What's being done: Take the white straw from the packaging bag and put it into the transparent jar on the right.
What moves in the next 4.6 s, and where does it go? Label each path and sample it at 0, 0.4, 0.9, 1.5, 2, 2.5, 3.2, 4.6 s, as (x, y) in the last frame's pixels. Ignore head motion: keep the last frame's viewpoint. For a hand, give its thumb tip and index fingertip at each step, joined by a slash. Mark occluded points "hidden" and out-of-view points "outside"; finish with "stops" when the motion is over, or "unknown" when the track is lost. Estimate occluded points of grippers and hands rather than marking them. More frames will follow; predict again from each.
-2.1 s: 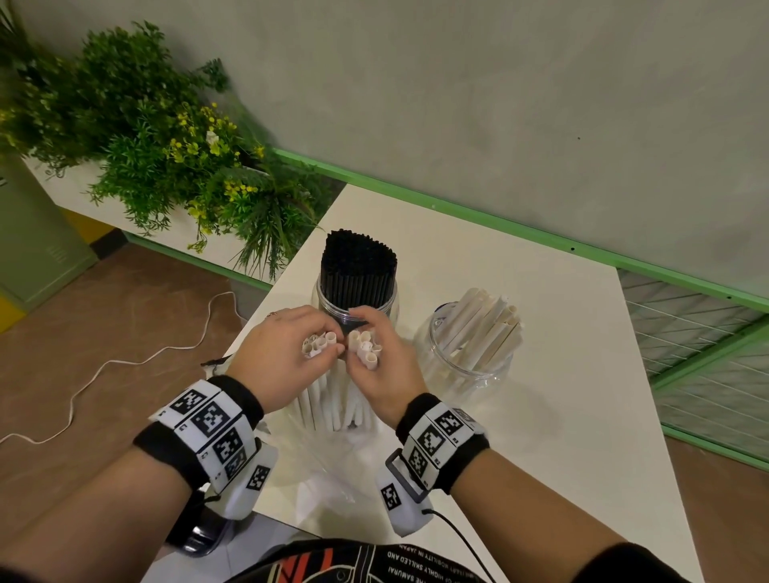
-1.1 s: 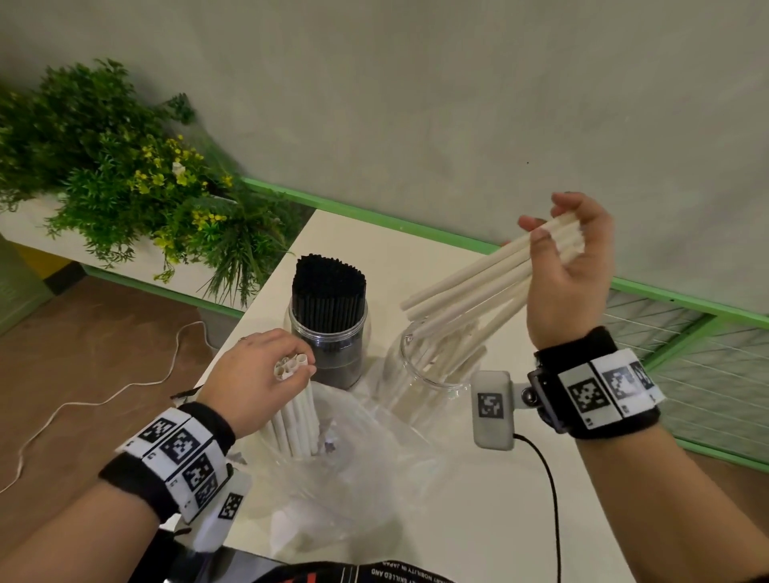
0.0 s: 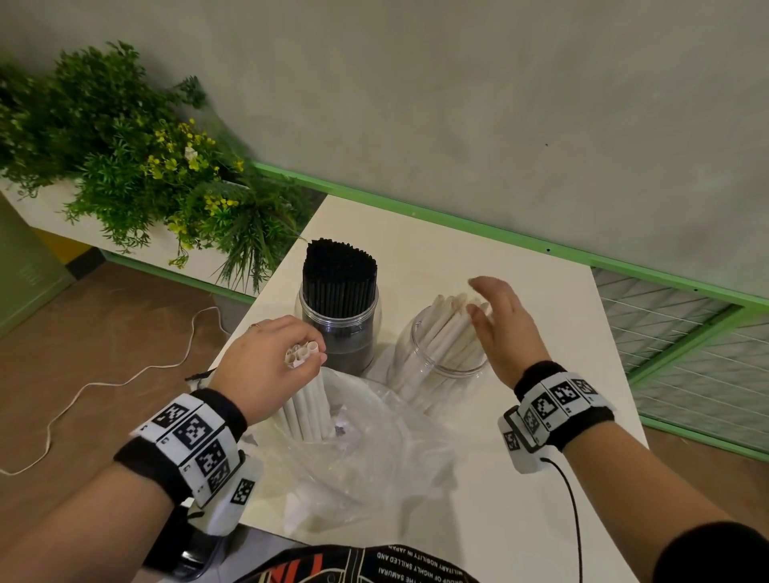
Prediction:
left hand: (319, 356)/(322, 358) (317, 357)/(320, 359) (320, 358)/(324, 360) (320, 356)/(323, 358) (321, 354)/(323, 356) (320, 354)/(323, 357) (317, 355)/(320, 359) (308, 388)/(304, 339)
right hand: (477, 306)/(472, 283) (505, 319)/(500, 302) (483, 315)/(473, 317) (476, 308)/(468, 295) (482, 282)/(471, 278) (471, 329)/(483, 288) (438, 297)/(442, 290) (315, 384)/(301, 350)

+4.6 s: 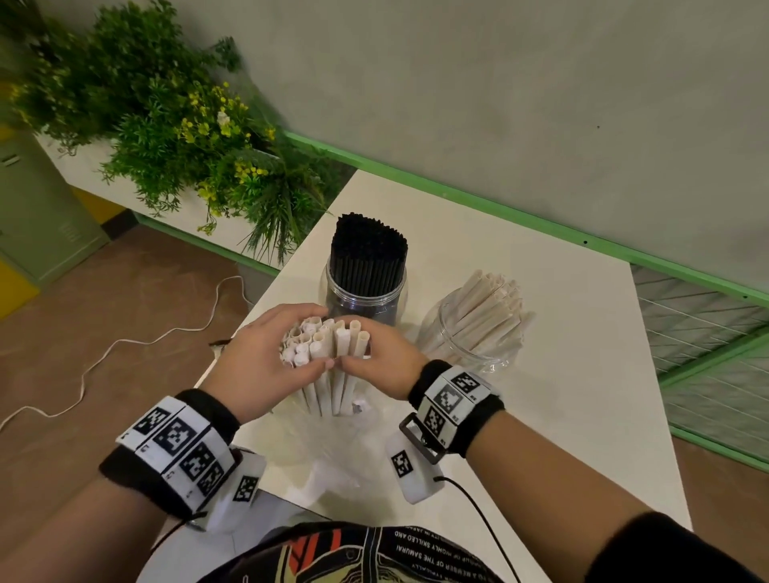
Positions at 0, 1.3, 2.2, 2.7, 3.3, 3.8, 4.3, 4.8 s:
bundle of white straws: (320, 363) (314, 371) (312, 372) (313, 375) stops
bundle of white straws: hidden (357, 367) (377, 356) (493, 288) (546, 297) (535, 304) (480, 320) hidden
left hand: (332, 364)/(330, 315) (328, 344)/(327, 329) (328, 344)/(326, 332) (331, 343)/(328, 330) (331, 341)/(328, 329) (326, 346)/(325, 332) (330, 347)/(328, 334) (332, 346)/(329, 332)
right hand: (337, 361)/(325, 325) (346, 339)/(329, 304) (396, 307)/(382, 297) (556, 227)/(564, 207) (616, 255)/(629, 231) (605, 263)/(612, 240) (496, 280)/(499, 258) (536, 334)/(545, 318)

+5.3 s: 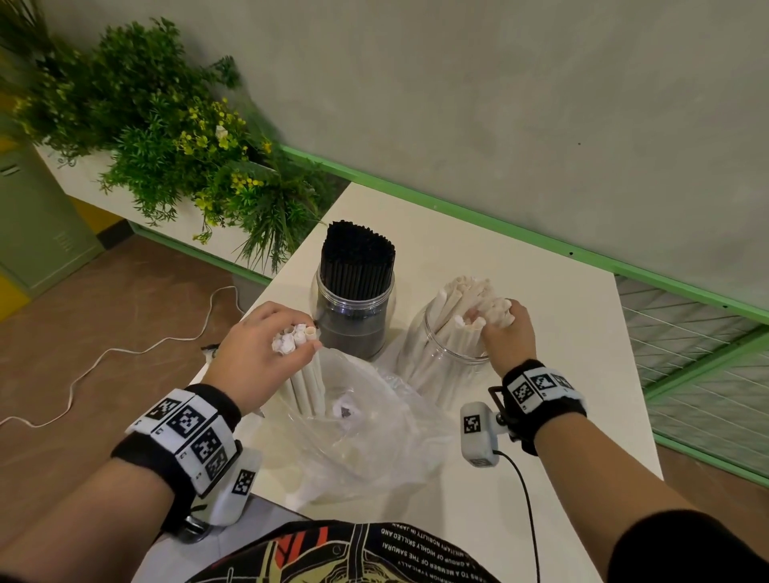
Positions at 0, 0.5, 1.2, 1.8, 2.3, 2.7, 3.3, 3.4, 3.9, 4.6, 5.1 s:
bundle of white straws: (303, 375) (304, 371) (305, 370) (306, 371) (305, 367) (305, 367) (283, 362) (284, 362) (293, 360) (313, 357) (309, 362)
bundle of white straws: hidden hidden hidden hidden hidden hidden (328, 348) (329, 348) (354, 349) (538, 259) (484, 298)
left hand: (315, 345)/(315, 333) (319, 341)/(319, 327) (321, 338)/(319, 325) (321, 339)/(319, 328) (321, 336)/(319, 326) (321, 338)/(321, 322) (305, 355)/(300, 330) (306, 352)/(301, 333) (313, 342)/(308, 334) (333, 330)/(326, 322) (330, 333)/(322, 326)
right hand: (470, 317)/(482, 309) (501, 289)/(523, 272) (444, 321)/(437, 312) (473, 317)/(483, 276) (438, 289)/(443, 280) (410, 292)/(408, 251) (303, 361)/(300, 335) (303, 356)/(302, 339) (362, 313)/(355, 285) (589, 207)/(620, 169) (500, 262)/(508, 235)

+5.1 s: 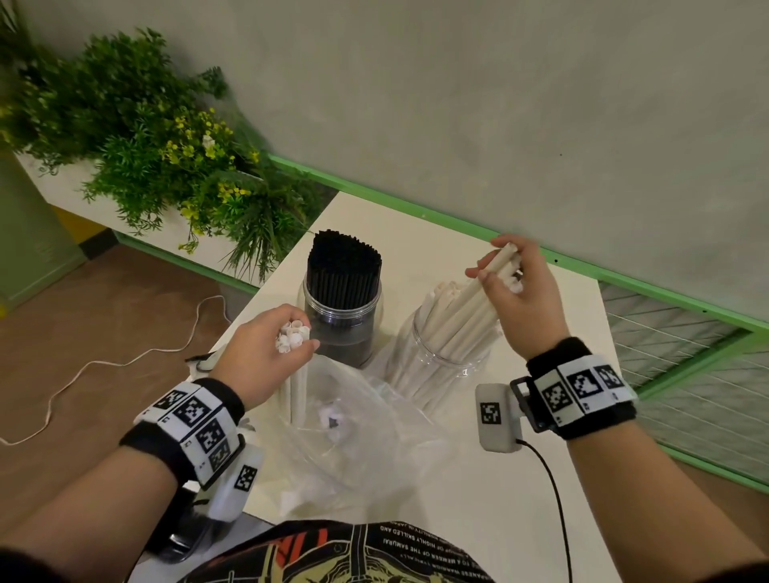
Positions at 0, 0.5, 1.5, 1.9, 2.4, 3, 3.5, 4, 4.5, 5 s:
bundle of white straws: (294, 373) (293, 374) (293, 373) (293, 374) (266, 367) (269, 365) (302, 362) stops
bundle of white straws: hidden hidden hidden hidden (316, 364) (322, 362) (493, 269) (500, 289) (481, 298) (440, 318)
left hand: (315, 343)/(307, 336) (315, 345)/(304, 338) (312, 344)/(304, 340) (312, 345)/(304, 340) (294, 361)/(282, 336) (292, 357)/(296, 346) (314, 335)/(317, 323) stops
right hand: (484, 271)/(491, 244) (448, 338)/(460, 295) (434, 296)/(447, 279) (439, 294)/(445, 275) (310, 374)/(334, 318) (302, 344)/(300, 337) (508, 232)/(519, 220) (518, 245)/(525, 231) (484, 260)/(496, 247) (448, 307)/(458, 266)

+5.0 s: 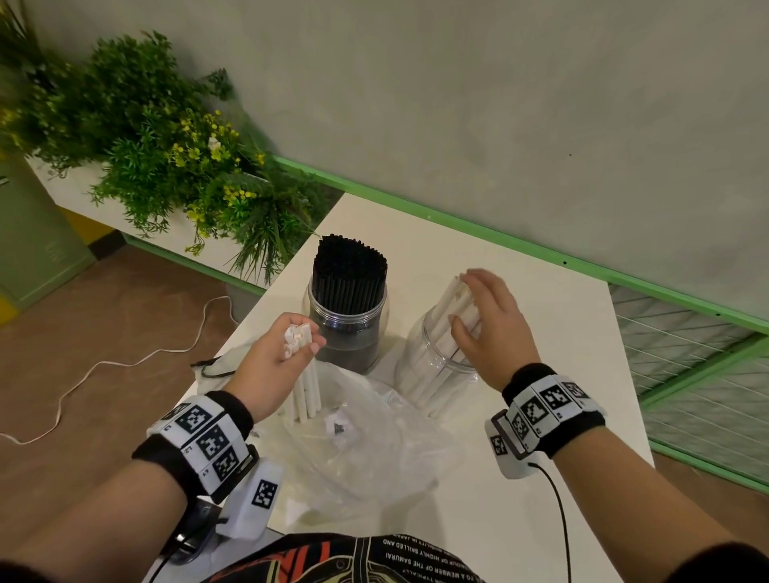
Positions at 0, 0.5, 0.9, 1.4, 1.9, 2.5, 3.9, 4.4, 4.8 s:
bundle of white straws: (303, 374) (301, 372) (302, 370) (290, 369) (293, 359) (530, 296) (472, 318) hidden hidden
left hand: (315, 340)/(316, 330) (312, 338)/(312, 329) (312, 337)/(313, 327) (304, 345)/(303, 324) (293, 373)/(297, 336) (405, 362)/(422, 335) (441, 317)/(450, 295) (475, 347)/(468, 310) (469, 320)/(462, 305)
right hand: (455, 314)/(466, 272) (462, 312)/(490, 261) (437, 309)/(443, 282) (393, 315)/(398, 271) (264, 387)/(270, 359) (536, 254)/(539, 252) (456, 331)/(487, 305) (464, 331)/(482, 312) (473, 318)/(497, 305)

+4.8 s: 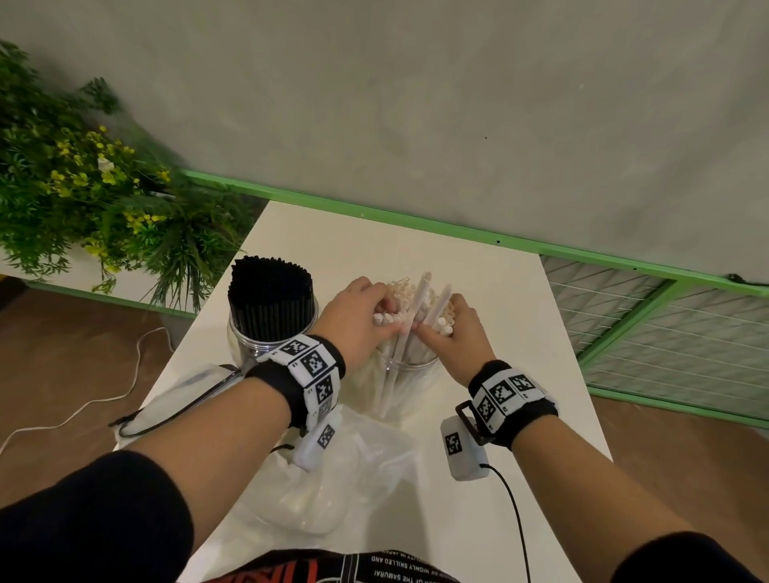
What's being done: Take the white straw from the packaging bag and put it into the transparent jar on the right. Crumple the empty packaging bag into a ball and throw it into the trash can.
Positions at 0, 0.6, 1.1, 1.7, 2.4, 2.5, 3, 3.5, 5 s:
clear plastic packaging bag: (333, 475) (333, 475) (333, 475) (333, 475) (333, 475) (333, 475) (333, 475) (333, 475) (307, 446)
left hand: (404, 325)/(394, 311) (417, 300)/(426, 288) (398, 330)/(395, 292) (383, 319)/(389, 297) (375, 320)/(383, 315) (373, 320)/(381, 316) (381, 304)/(383, 291) (389, 304)/(379, 294) (243, 426)/(217, 442)
right hand: (408, 321)/(432, 302) (418, 332)/(440, 284) (416, 337)/(417, 302) (400, 330)/(428, 286) (406, 342)/(411, 319) (408, 342)/(403, 312) (397, 339)/(397, 320) (401, 338)/(398, 308) (379, 407)/(377, 407)

